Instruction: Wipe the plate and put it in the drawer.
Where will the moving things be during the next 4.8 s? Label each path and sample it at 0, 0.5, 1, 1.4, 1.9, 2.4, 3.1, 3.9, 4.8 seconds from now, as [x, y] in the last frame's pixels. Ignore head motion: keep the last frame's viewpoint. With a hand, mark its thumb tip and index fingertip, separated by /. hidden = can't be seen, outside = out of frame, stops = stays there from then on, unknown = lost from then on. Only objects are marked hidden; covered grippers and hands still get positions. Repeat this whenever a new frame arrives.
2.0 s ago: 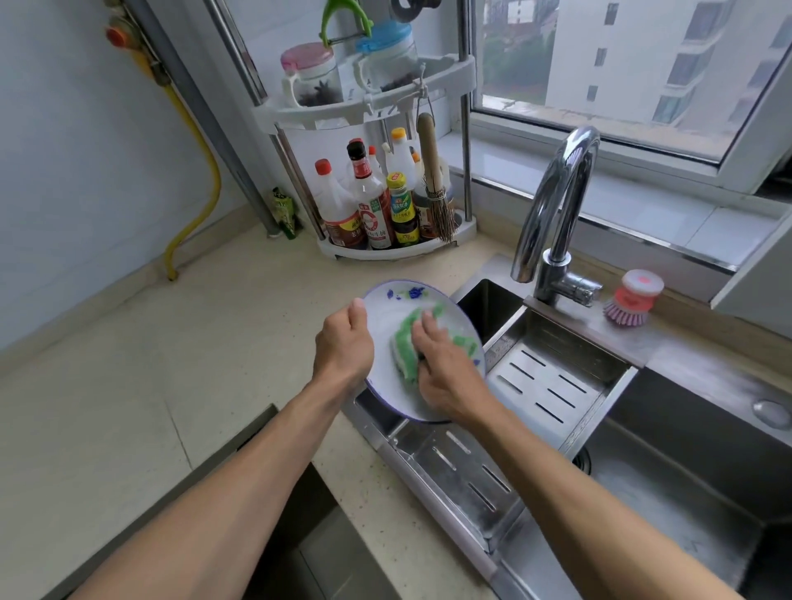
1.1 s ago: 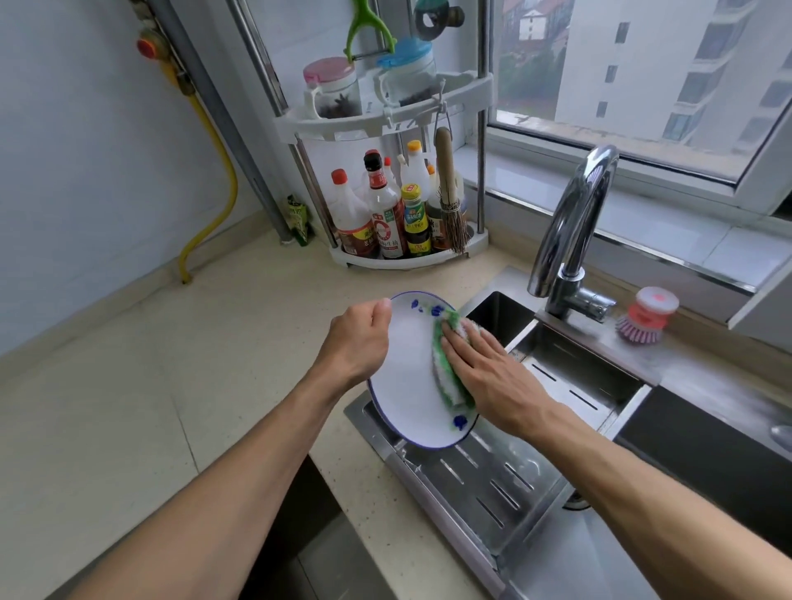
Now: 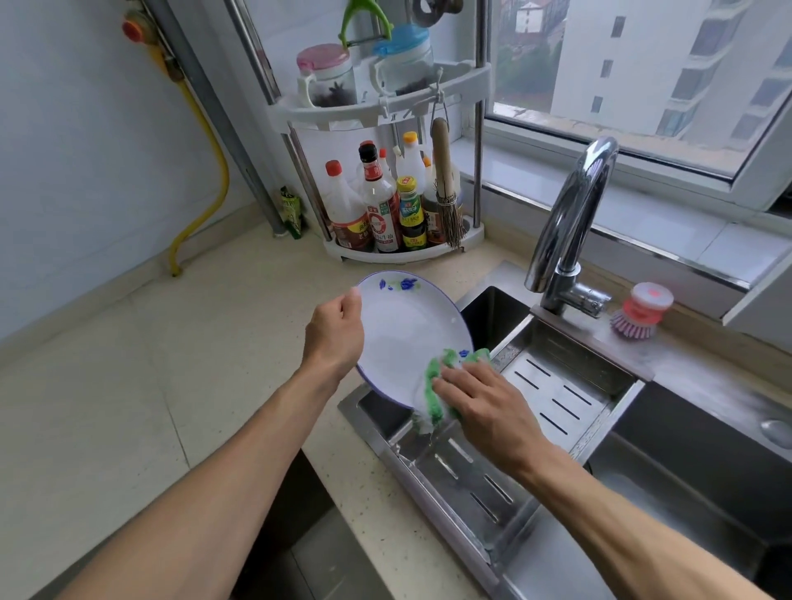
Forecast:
white plate with blue flowers: [410, 340] [416, 328] [410, 343] [443, 379] [442, 368] [431, 353] [429, 349] [426, 388] [419, 398]
green and white dishcloth: [441, 384] [413, 376] [452, 378] [424, 341] [410, 353] [404, 381] [463, 382] [466, 333] [432, 323]
left hand: [352, 286]/[355, 321] [371, 328]/[366, 296] [362, 330]/[366, 296] [387, 324]/[408, 318] [383, 309]/[408, 318] [374, 301]/[393, 315] [400, 304]/[375, 312] [438, 395]/[433, 352] [439, 392]/[440, 353]
right hand: [447, 391]/[437, 386] [428, 402]/[405, 359] [473, 376]/[435, 351] [436, 351]/[410, 305] [423, 368]/[390, 317] [424, 402]/[372, 380] [477, 384]/[462, 381] [453, 331]/[456, 318] [437, 332]/[424, 306]

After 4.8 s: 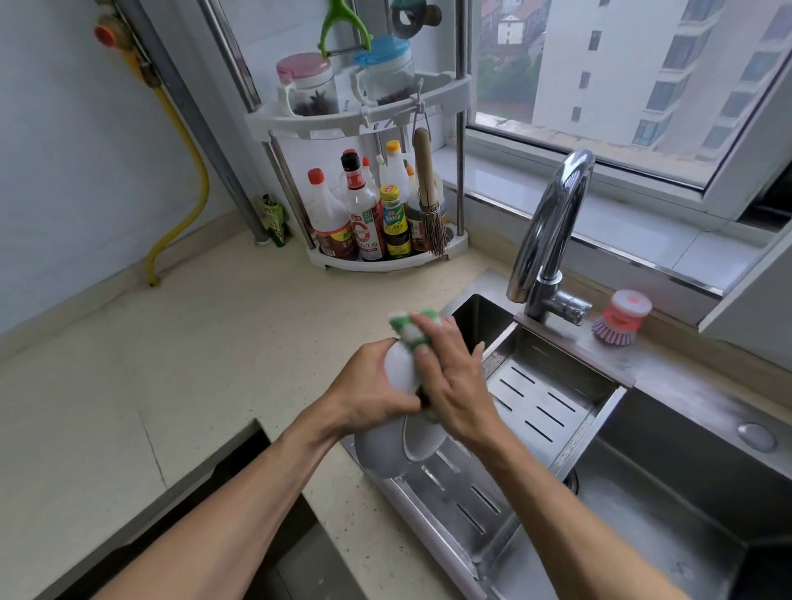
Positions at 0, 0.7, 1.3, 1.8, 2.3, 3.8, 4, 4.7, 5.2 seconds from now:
white plate with blue flowers: [402, 411] [414, 402] [407, 411] [406, 410] [410, 403] [418, 402] [420, 406] [418, 402] [422, 414]
green and white dishcloth: [415, 334] [478, 387] [444, 354] [422, 337] [463, 383] [450, 361] [460, 351] [462, 361] [466, 384]
left hand: [422, 404]/[423, 365] [422, 412]/[422, 366] [428, 407]/[423, 372] [438, 406]/[430, 372] [415, 411]/[419, 365] [420, 409]/[426, 366] [431, 412]/[433, 365] [433, 410]/[437, 361] [435, 410]/[438, 376]
right hand: [420, 344]/[407, 317] [468, 335]/[449, 350] [455, 342]/[436, 335] [434, 342]/[414, 326] [463, 319]/[462, 350] [447, 318]/[432, 335] [472, 325]/[451, 324] [474, 331]/[453, 324] [437, 315]/[429, 339]

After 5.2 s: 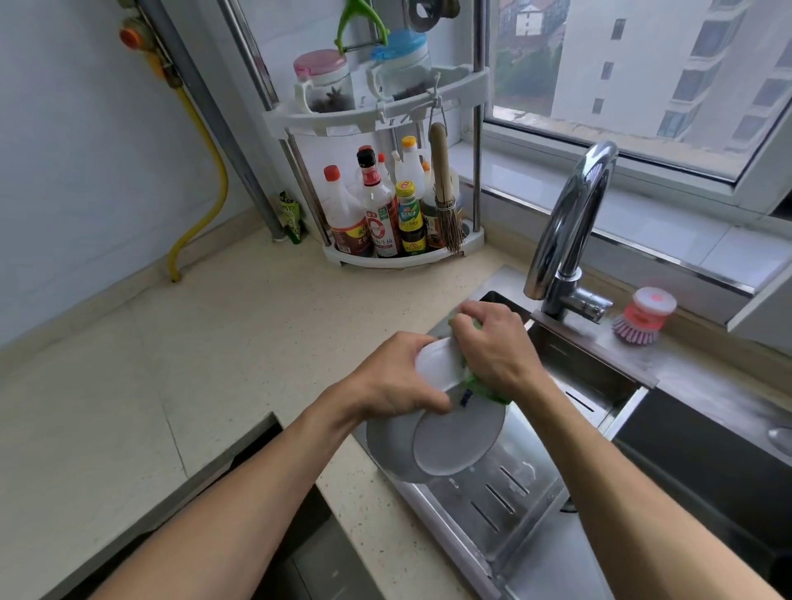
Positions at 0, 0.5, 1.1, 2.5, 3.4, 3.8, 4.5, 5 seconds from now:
white plate with blue flowers: [437, 411] [426, 404] [434, 412] [419, 350] [424, 373] [406, 350] [225, 486] outside
green and white dishcloth: [481, 381] [452, 347] [501, 398] [455, 345] [469, 356] [457, 373] [337, 417] outside
left hand: [450, 407]/[453, 373] [449, 399]/[450, 367] [444, 418]/[449, 370] [419, 335]/[396, 315] [421, 351]/[401, 330] [401, 334]/[380, 320] [279, 433]/[251, 405] outside
right hand: [452, 312]/[444, 336] [462, 327]/[441, 306] [496, 337]/[479, 362] [452, 365]/[456, 323] [476, 332]/[470, 300] [472, 359]/[461, 330] [345, 380]/[321, 363] outside

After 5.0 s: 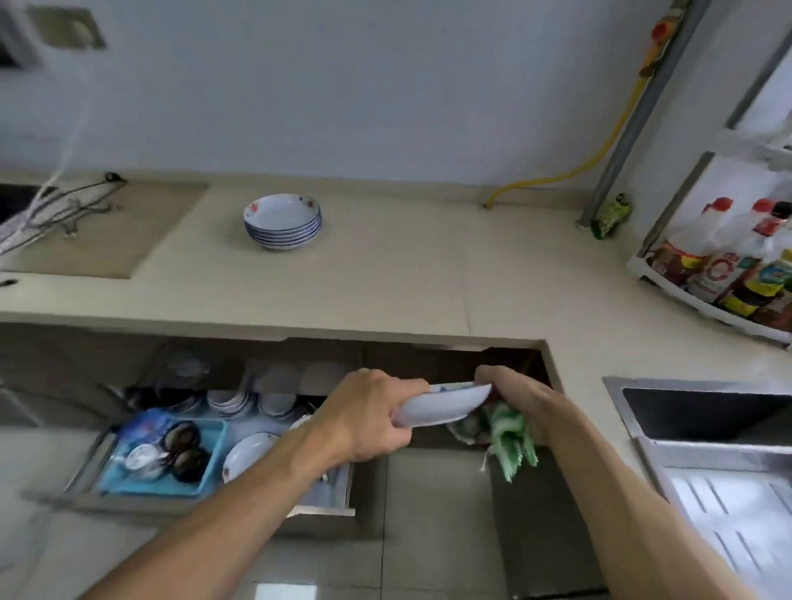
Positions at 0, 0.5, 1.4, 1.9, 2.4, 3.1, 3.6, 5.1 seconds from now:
white plate with blue flowers: [439, 403] [217, 406] [209, 444] [232, 453] [240, 455] [236, 453] [236, 453] hidden
green and white dishcloth: [501, 437] [319, 448] [267, 493] [281, 506] [284, 511] [273, 512] hidden [326, 254]
left hand: [409, 423]/[421, 415] [166, 446]/[192, 390] [189, 467]/[190, 468] [212, 476]/[215, 475] [221, 474]/[219, 471] [225, 471]/[223, 466] [197, 446]/[187, 433] [259, 224]/[247, 219]
right hand: [474, 389]/[469, 408] [298, 404]/[299, 419] [253, 473]/[257, 477] [271, 477]/[281, 482] [278, 479]/[287, 486] [272, 483]/[281, 486] [236, 427]/[246, 432] [307, 226]/[322, 237]

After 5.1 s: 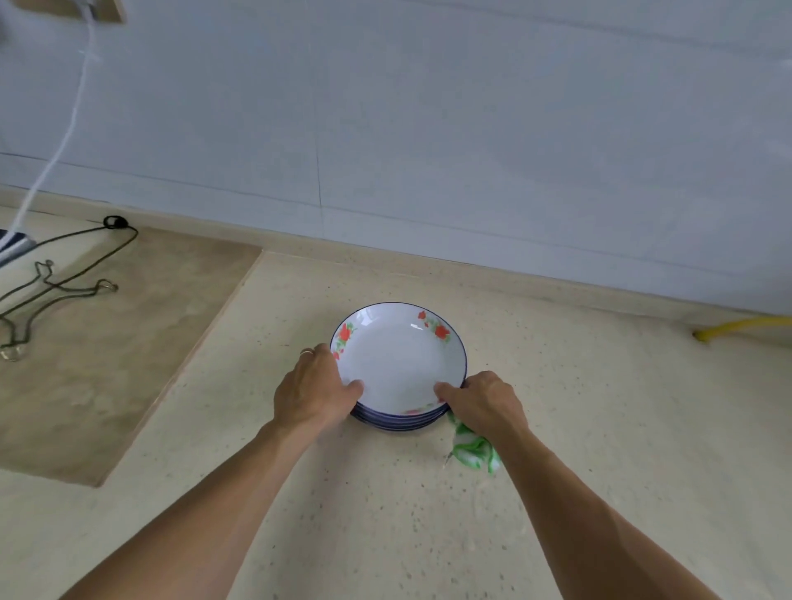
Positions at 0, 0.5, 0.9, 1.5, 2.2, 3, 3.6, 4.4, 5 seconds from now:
green and white dishcloth: [474, 448] [473, 447] [493, 452] outside hidden hidden hidden hidden hidden
white plate with red flowers: [397, 359] [398, 361] [427, 355] [759, 525] outside hidden hidden hidden hidden
left hand: [357, 381]/[332, 361] [349, 382]/[331, 358] [379, 380]/[358, 351] [700, 549]/[619, 465] outside unknown
right hand: [440, 384]/[459, 399] [439, 390]/[463, 397] [477, 391]/[483, 411] outside outside unknown

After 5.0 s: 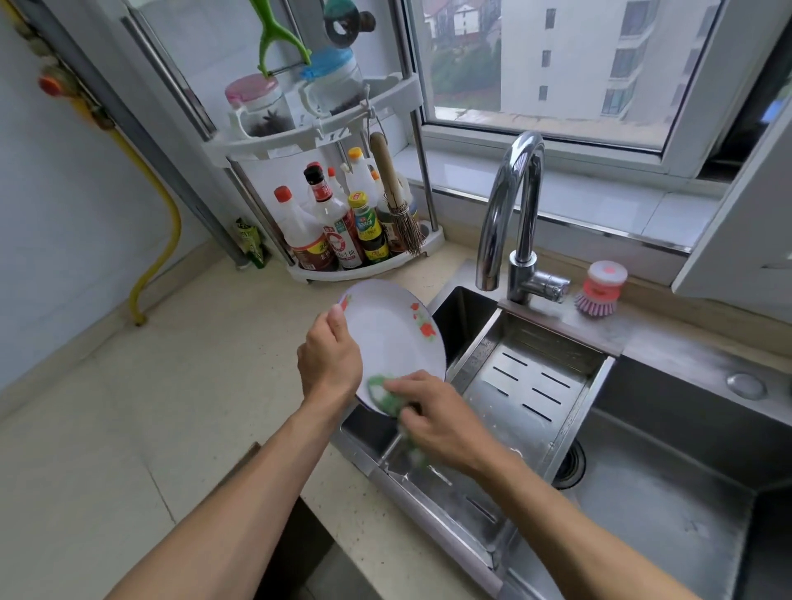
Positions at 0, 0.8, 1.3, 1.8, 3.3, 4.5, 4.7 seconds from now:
green and white dishcloth: [390, 401] [400, 379] [416, 378] [399, 381] [381, 373] [430, 370] [392, 339]
white plate with red flowers: [390, 346] [400, 342] [412, 329] [395, 339] [405, 358] [388, 368] [419, 384]
left hand: [330, 303]/[346, 315] [337, 295]/[347, 300] [380, 311]/[357, 296] [347, 321]/[344, 289] [358, 343]/[360, 304] [344, 346]/[349, 308] [362, 340]/[382, 326]
right hand: [405, 402]/[380, 394] [388, 428]/[381, 378] [416, 406]/[414, 378] [422, 415]/[382, 359] [392, 383]/[368, 343] [438, 386]/[422, 349] [391, 362]/[386, 318]

